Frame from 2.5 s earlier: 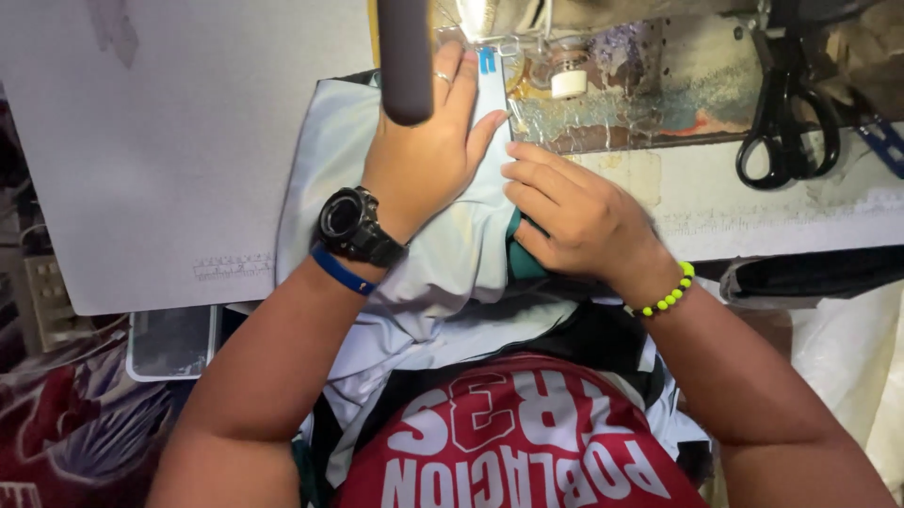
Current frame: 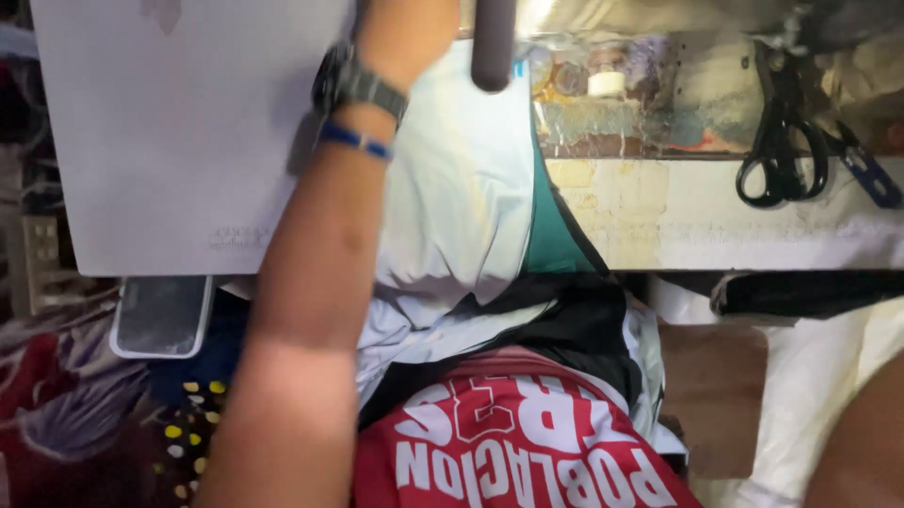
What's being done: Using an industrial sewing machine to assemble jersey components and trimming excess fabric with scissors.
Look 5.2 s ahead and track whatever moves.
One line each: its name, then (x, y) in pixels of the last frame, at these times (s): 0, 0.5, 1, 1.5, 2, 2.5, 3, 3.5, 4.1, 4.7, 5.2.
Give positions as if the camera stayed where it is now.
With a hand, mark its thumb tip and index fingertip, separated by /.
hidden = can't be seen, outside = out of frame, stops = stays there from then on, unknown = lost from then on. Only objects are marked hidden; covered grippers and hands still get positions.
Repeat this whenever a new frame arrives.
white and green jersey: (459, 198) (462, 186) (461, 182) (444, 193) (404, 210) (408, 203) (414, 201) (425, 207) (419, 205) (419, 205) (412, 199)
blue thread snips: (863, 165) (781, 186) (822, 186) (874, 186) stops
left hand: (496, 71)/(506, 33) (481, 1)/outside outside (424, 194)/(351, 126) (379, 192)/(348, 136) (354, 185)/(338, 192) (335, 174)/(321, 183) (311, 189)/(254, 159) (290, 205)/(280, 211) (293, 207)/(273, 205) (292, 213)/(271, 217)

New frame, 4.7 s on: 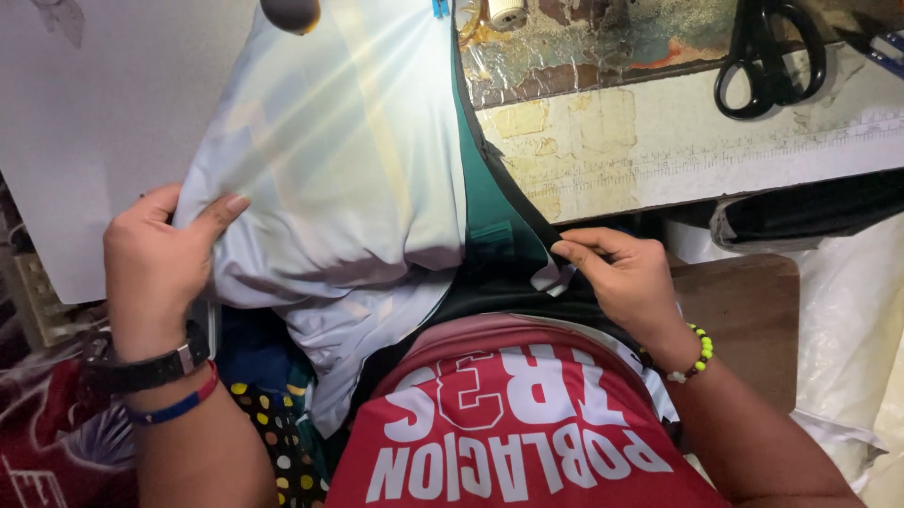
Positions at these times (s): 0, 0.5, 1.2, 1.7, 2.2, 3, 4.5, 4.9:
white and green jersey: (370, 176) (370, 172) (378, 177) (383, 173) (377, 182) (384, 192) (383, 183) (364, 179)
left hand: (240, 201)/(223, 202) (242, 207)/(224, 215) (240, 213)/(219, 210) (252, 225)/(223, 224) (372, 161)/(322, 81) (419, 199)/(380, 109) (479, 190)/(428, 106) (477, 199)/(452, 132)
right hand: (561, 248)/(558, 239) (527, 266)/(561, 269) (594, 282)/(600, 271) (607, 253)/(613, 250) (607, 251)/(610, 247) (539, 300)/(544, 290) (528, 241)/(529, 221) (545, 237)/(532, 224)

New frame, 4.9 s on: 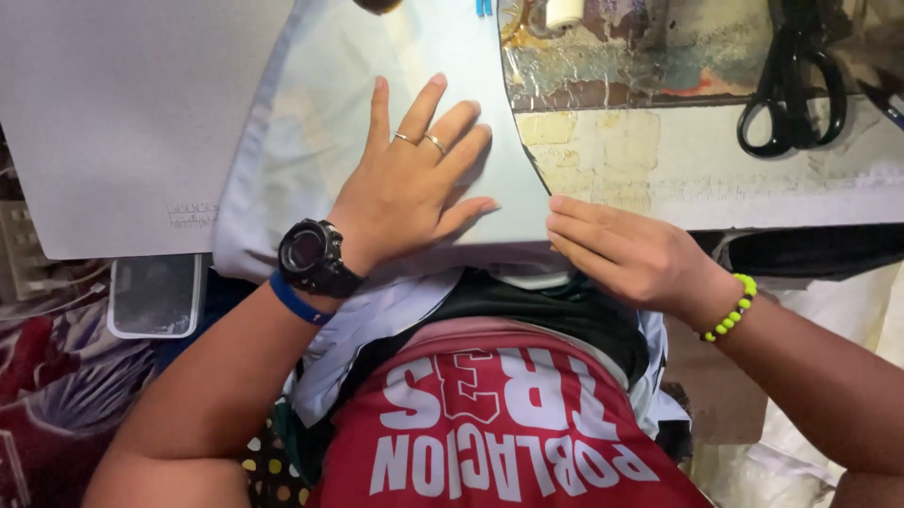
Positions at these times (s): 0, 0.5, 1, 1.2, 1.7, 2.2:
white and green jersey: (388, 169) (373, 157) (358, 132) (348, 127) (357, 113) (358, 135)
left hand: (499, 204)/(481, 133) (487, 197)/(482, 127) (436, 94)/(445, 78) (434, 57)/(444, 44) (364, 69)/(345, 70) (351, 107)/(235, 26)
right hand: (563, 249)/(552, 235) (541, 237)/(541, 229) (504, 167)/(508, 155) (489, 136)/(494, 124) (484, 84)/(489, 59) (472, 96)/(475, 52)

